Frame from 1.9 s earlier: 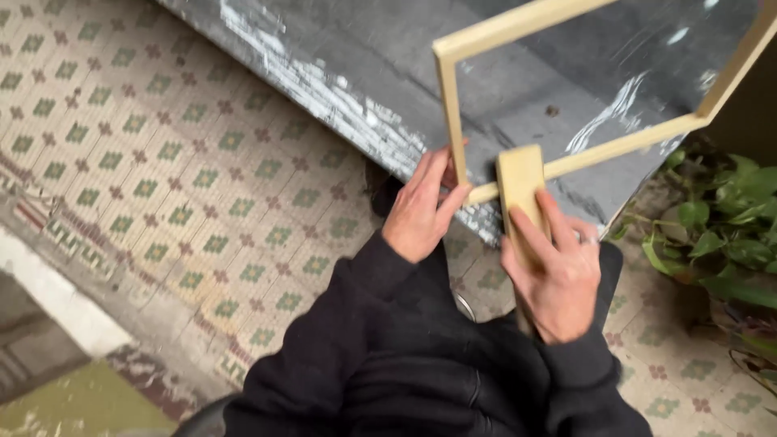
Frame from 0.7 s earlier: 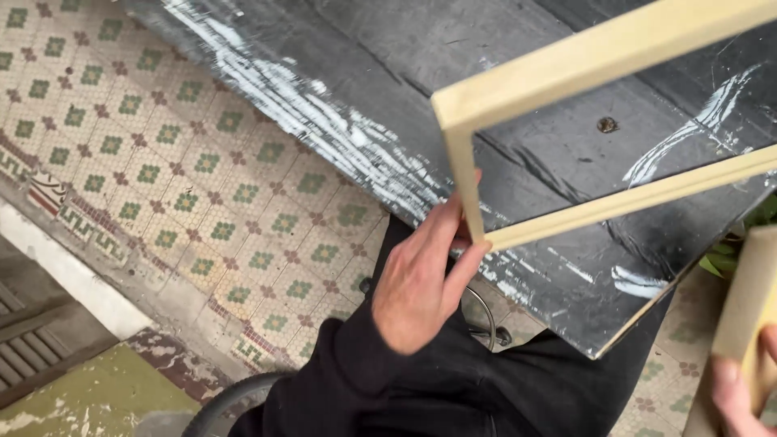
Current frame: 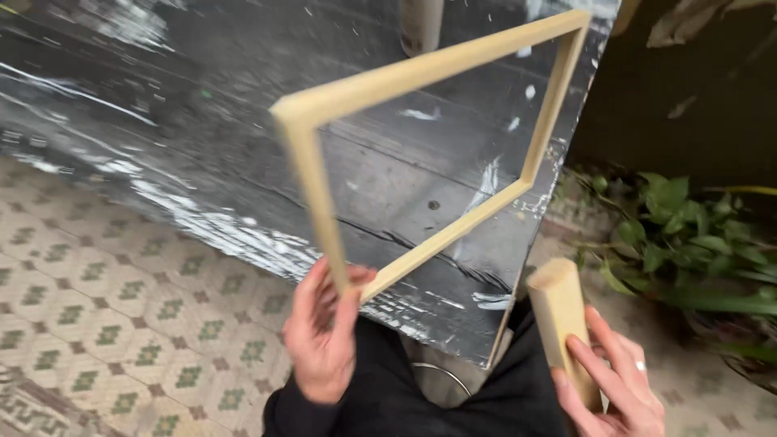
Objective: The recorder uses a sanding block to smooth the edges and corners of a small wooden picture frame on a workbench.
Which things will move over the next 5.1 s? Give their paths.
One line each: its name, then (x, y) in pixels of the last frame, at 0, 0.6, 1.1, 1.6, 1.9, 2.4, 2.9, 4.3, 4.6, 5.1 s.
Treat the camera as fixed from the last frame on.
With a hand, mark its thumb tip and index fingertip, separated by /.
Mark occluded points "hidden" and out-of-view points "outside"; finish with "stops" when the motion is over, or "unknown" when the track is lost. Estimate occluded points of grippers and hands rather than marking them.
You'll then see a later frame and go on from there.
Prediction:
light wooden picture frame: (443, 146) (468, 161) (456, 161) (465, 160) (413, 144) (614, 272) (556, 205) (560, 239) stops
wooden sanding block: (568, 346) (449, 305) (441, 293) (498, 261) (567, 294) (484, 301) (455, 287) (438, 252) (421, 250) (412, 260)
left hand: (354, 290)/(329, 253) (389, 277)/(375, 255) (386, 279)/(374, 260) (387, 280)/(372, 260) (274, 243)/(247, 204) (487, 316)/(494, 272) (408, 305)/(395, 283) (402, 303)/(388, 283) stops
right hand: (554, 367)/(577, 336) (449, 342)/(436, 309) (438, 319)/(427, 287) (491, 292)/(484, 255) (558, 317)/(570, 279) (460, 320)/(451, 289) (454, 322)/(442, 284) (454, 334)/(431, 296) (447, 330)/(432, 295) (445, 338)/(426, 297)

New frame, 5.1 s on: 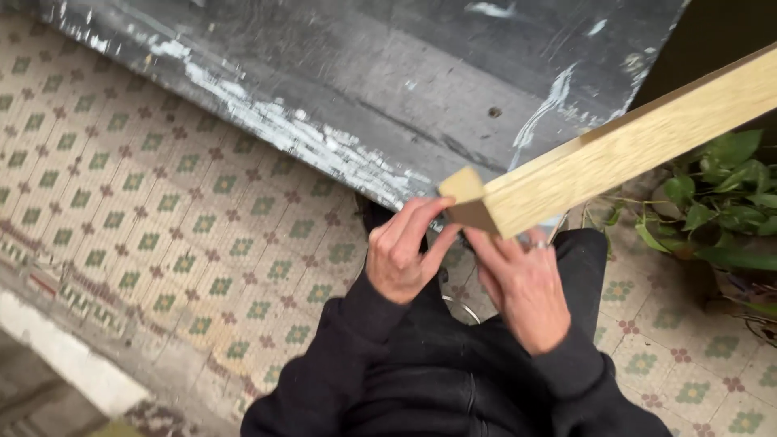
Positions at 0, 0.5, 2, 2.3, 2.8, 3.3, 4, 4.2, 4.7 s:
light wooden picture frame: (631, 146) (629, 146) (628, 146) (628, 144) (627, 140) (629, 144) (633, 139) (628, 132) (620, 132)
wooden sanding block: (464, 189) (461, 190) (471, 189) (476, 189) (494, 170) (508, 164) (502, 176) (555, 205) (593, 187)
left hand: (456, 223)/(448, 197) (457, 222)/(449, 196) (458, 227)/(454, 199) (455, 233)/(454, 200) (453, 234)/(453, 202) (445, 238)/(451, 203) (443, 230)/(453, 203) (447, 233)/(453, 207) (448, 239)/(457, 220)
right hand: (489, 266)/(476, 223) (491, 266)/(476, 223) (515, 264)/(502, 236) (530, 256)/(516, 223) (533, 248)/(521, 216) (536, 246)/(520, 218) (555, 248)/(536, 211) (554, 240)/(536, 196) (565, 224)/(554, 190)

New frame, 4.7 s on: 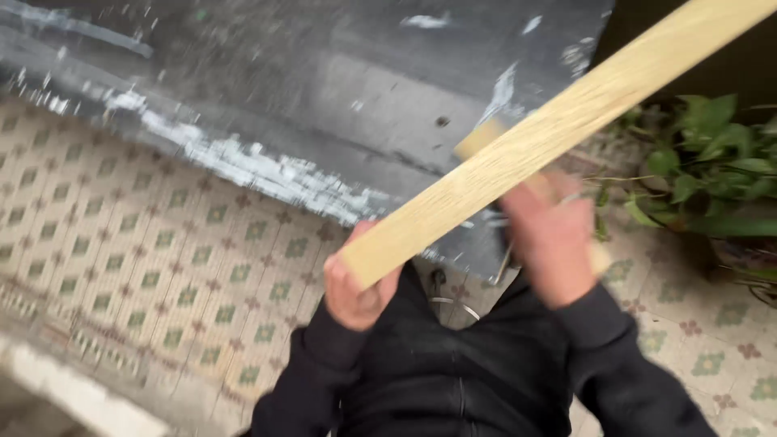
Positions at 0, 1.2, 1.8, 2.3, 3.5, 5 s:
light wooden picture frame: (540, 136) (549, 152) (540, 146) (545, 137) (403, 81) (387, 68)
wooden sanding block: (534, 188) (548, 205) (528, 196) (548, 197) (542, 187) (511, 177)
left hand: (394, 258)/(396, 240) (389, 252)/(393, 224) (385, 257)/(392, 227) (398, 248)/(395, 225) (379, 209)/(371, 190) (384, 202)/(377, 184)
right hand: (515, 227)/(496, 196) (518, 228)/(501, 193) (516, 222)/(497, 191) (522, 222)/(499, 184) (523, 214)/(506, 177) (510, 214)/(491, 177)

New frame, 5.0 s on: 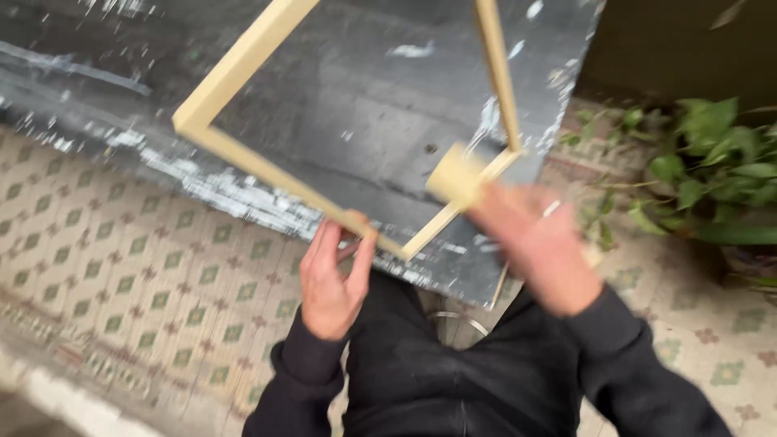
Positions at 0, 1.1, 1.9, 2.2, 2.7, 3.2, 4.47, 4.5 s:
light wooden picture frame: (370, 103) (387, 110) (396, 122) (384, 122) (388, 124) (391, 114) (396, 120) (402, 120)
wooden sanding block: (504, 204) (456, 246) (439, 249) (436, 261) (438, 255) (518, 213) (455, 233) (455, 241)
left hand: (374, 237)/(366, 218) (374, 235)/(362, 219) (370, 232)/(356, 213) (369, 230)/(356, 213) (368, 230)/(353, 212) (373, 228)/(356, 202) stops
right hand: (505, 241)/(483, 205) (470, 279)/(446, 245) (447, 290)/(429, 259) (449, 293)/(430, 261) (446, 292)/(429, 261) (508, 267)/(496, 233) (452, 281)/(436, 250) (454, 283)/(438, 251)

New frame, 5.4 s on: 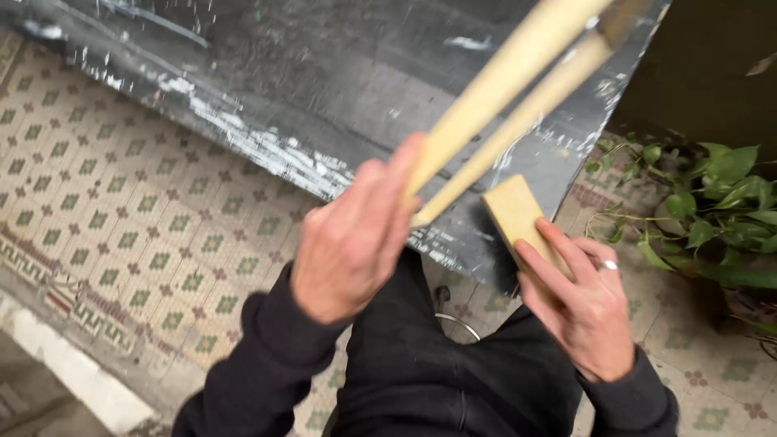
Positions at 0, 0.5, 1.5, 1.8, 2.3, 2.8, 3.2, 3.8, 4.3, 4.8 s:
light wooden picture frame: (516, 97) (537, 179) (524, 186) (519, 186) (529, 182) (529, 179) (540, 174) (557, 173) stops
wooden sanding block: (532, 240) (491, 245) (477, 194) (446, 196) (447, 193) (465, 188) (433, 211) (466, 199) (472, 192) (504, 172)
left hand: (403, 193)/(397, 132) (457, 238)/(459, 170) (413, 242)/(406, 214) (411, 239)/(404, 211) (416, 239)/(410, 212) (414, 240)/(408, 213) (408, 239)/(404, 213) (414, 245)/(406, 219) (435, 241)/(428, 216) (435, 241)/(432, 218)
right hand: (527, 283)/(523, 243) (470, 262)/(464, 236) (476, 277)/(460, 239) (458, 276)/(446, 240) (456, 268)/(445, 236) (467, 271)/(454, 236) (472, 280)/(457, 244) (507, 267)/(493, 229) (505, 261)/(495, 228) (516, 252)/(508, 221)

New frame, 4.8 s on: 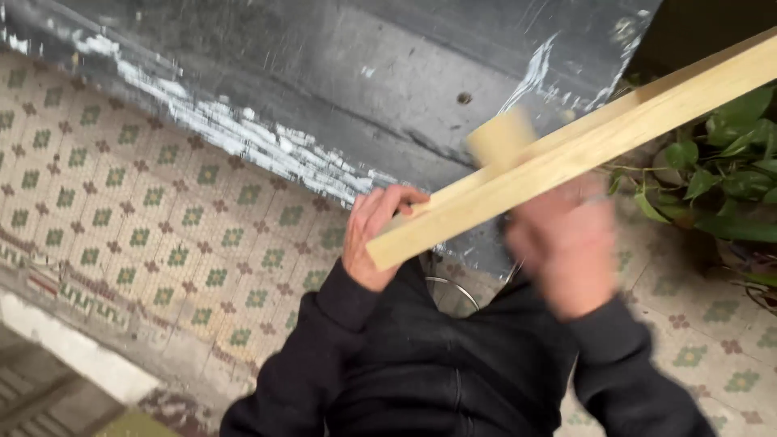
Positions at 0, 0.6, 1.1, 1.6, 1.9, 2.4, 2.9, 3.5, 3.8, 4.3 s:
wooden sanding block: (503, 143) (503, 143) (546, 138) (499, 156) (489, 157) (557, 126) (543, 151) (527, 150) (549, 140) (541, 142)
right hand: (516, 235)/(507, 203) (519, 230)/(510, 201) (559, 230)/(549, 184) (542, 235)/(535, 194) (532, 231)/(523, 190) (560, 223)/(551, 191) (566, 223)/(547, 178) (575, 231)/(557, 187) (590, 220)/(580, 171) (592, 215)/(579, 172)

